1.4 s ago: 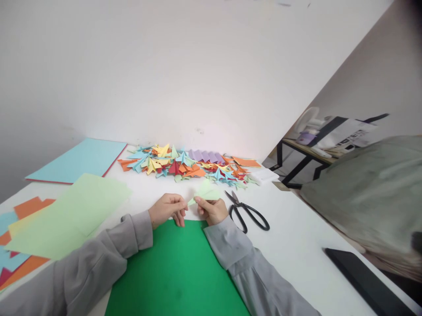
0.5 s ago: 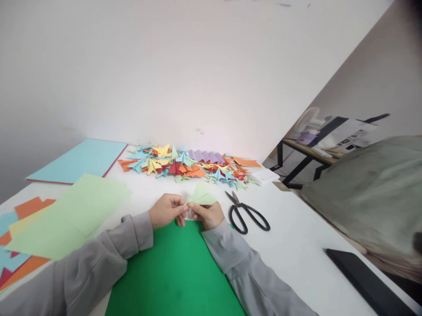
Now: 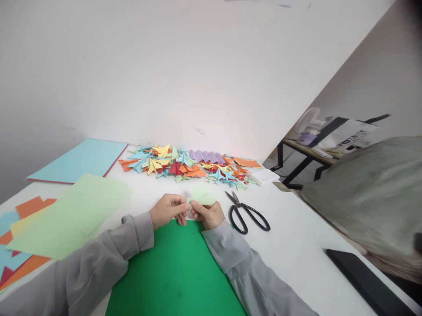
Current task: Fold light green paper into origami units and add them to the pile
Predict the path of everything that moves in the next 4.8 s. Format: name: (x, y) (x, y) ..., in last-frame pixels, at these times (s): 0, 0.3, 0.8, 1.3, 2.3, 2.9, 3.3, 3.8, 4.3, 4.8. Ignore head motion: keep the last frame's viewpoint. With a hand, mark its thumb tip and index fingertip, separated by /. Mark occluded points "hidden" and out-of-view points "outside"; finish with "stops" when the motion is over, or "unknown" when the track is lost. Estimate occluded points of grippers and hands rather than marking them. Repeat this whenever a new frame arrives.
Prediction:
light green folded origami paper: (201, 196) (200, 194) (195, 196) (195, 197) (194, 203) (195, 201) (196, 199) (192, 205) (196, 202) (195, 193)
left hand: (193, 205)/(187, 213) (193, 205)/(185, 211) (194, 206)/(186, 215) (193, 208)/(186, 217) (195, 210)/(187, 220) (192, 212)/(186, 219) (194, 210)/(190, 214) (194, 212)/(186, 216) (193, 207)/(187, 213) (188, 198)/(181, 204)
right hand: (191, 200)/(191, 208) (197, 195)/(195, 204) (190, 202)/(191, 208) (188, 204)/(190, 207) (198, 195)/(191, 205) (188, 204)/(187, 208) (190, 201)/(190, 206) (192, 198)/(188, 206) (201, 191)/(194, 202) (195, 196)/(194, 204)

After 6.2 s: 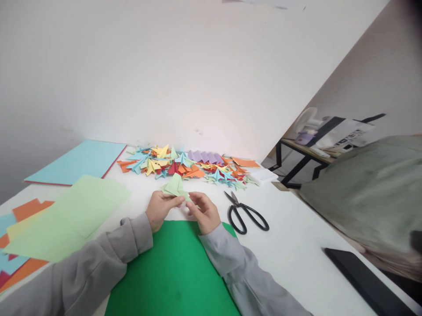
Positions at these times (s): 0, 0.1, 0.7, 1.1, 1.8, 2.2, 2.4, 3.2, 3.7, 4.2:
light green folded origami paper: (176, 188) (177, 189) (179, 197) (179, 201) (179, 198) (179, 198) (180, 199) (178, 196) (183, 203) (181, 202)
left hand: (185, 199)/(184, 199) (186, 200)/(185, 201) (186, 204)/(183, 206) (189, 207)/(185, 212) (188, 206)/(187, 205) (189, 205)/(188, 202) (190, 205)/(189, 201) (190, 202)/(185, 205) (190, 206)/(189, 203) (189, 203)/(192, 200)
right hand: (188, 202)/(189, 196) (187, 203)/(187, 200) (189, 208)/(193, 210) (187, 209)/(191, 210) (188, 205)/(192, 203) (188, 206)/(191, 201) (190, 206)/(193, 202) (191, 205)/(194, 202) (193, 206)/(194, 205) (196, 206)/(196, 204)

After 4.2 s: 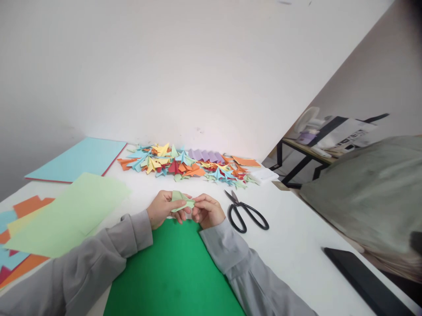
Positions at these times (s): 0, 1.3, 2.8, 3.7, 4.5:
left hand: (189, 201)/(192, 198) (188, 201)/(191, 202) (188, 209)/(189, 200) (189, 208)/(190, 202) (189, 207)/(188, 206)
right hand: (196, 204)/(196, 202) (194, 203)/(194, 201) (195, 207)/(184, 208) (191, 205)/(187, 204) (191, 205)/(191, 202)

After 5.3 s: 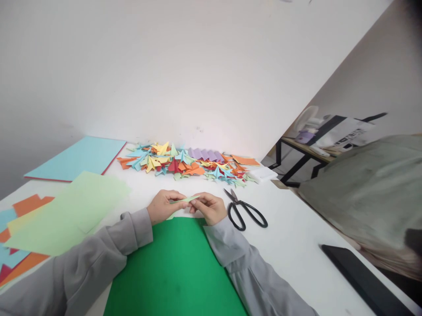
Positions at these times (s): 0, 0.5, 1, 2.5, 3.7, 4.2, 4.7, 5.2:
light green folded origami paper: (183, 203) (183, 204) (180, 207) (177, 210) stops

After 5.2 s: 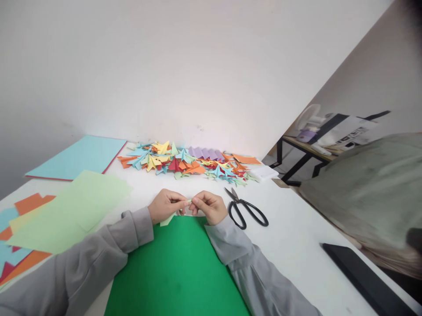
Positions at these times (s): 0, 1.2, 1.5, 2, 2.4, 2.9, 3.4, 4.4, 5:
light green folded origami paper: (177, 209) (188, 199) (188, 200) (188, 200) (188, 201) (187, 202) (185, 198) (180, 200) (180, 200)
left hand: (191, 203)/(190, 209) (184, 200)/(188, 199) (183, 199)/(188, 199) (183, 200)/(187, 200) (184, 199)/(188, 200) (183, 203)/(188, 204) (186, 201)/(188, 194) (187, 201)/(185, 198) (187, 202)/(187, 202)
right hand: (193, 198)/(193, 204) (193, 200)/(190, 202) (192, 199)/(191, 200) (194, 200)/(190, 202) (193, 201)/(191, 201) (192, 204)/(188, 207) (195, 198)/(191, 200) (193, 201)/(189, 201) (190, 202)/(185, 199)

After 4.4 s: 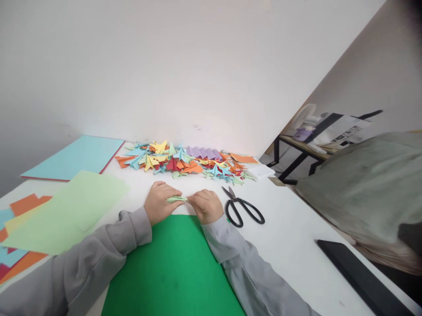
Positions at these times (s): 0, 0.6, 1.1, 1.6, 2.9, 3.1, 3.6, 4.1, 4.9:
left hand: (184, 200)/(182, 197) (185, 201)/(184, 201) (185, 203)/(186, 205) (185, 203)/(186, 209) (186, 203)/(186, 196) stops
right hand: (191, 200)/(187, 200) (187, 201)/(183, 198) (184, 205)/(184, 203) (187, 204)/(187, 206) (188, 200)/(186, 206) stops

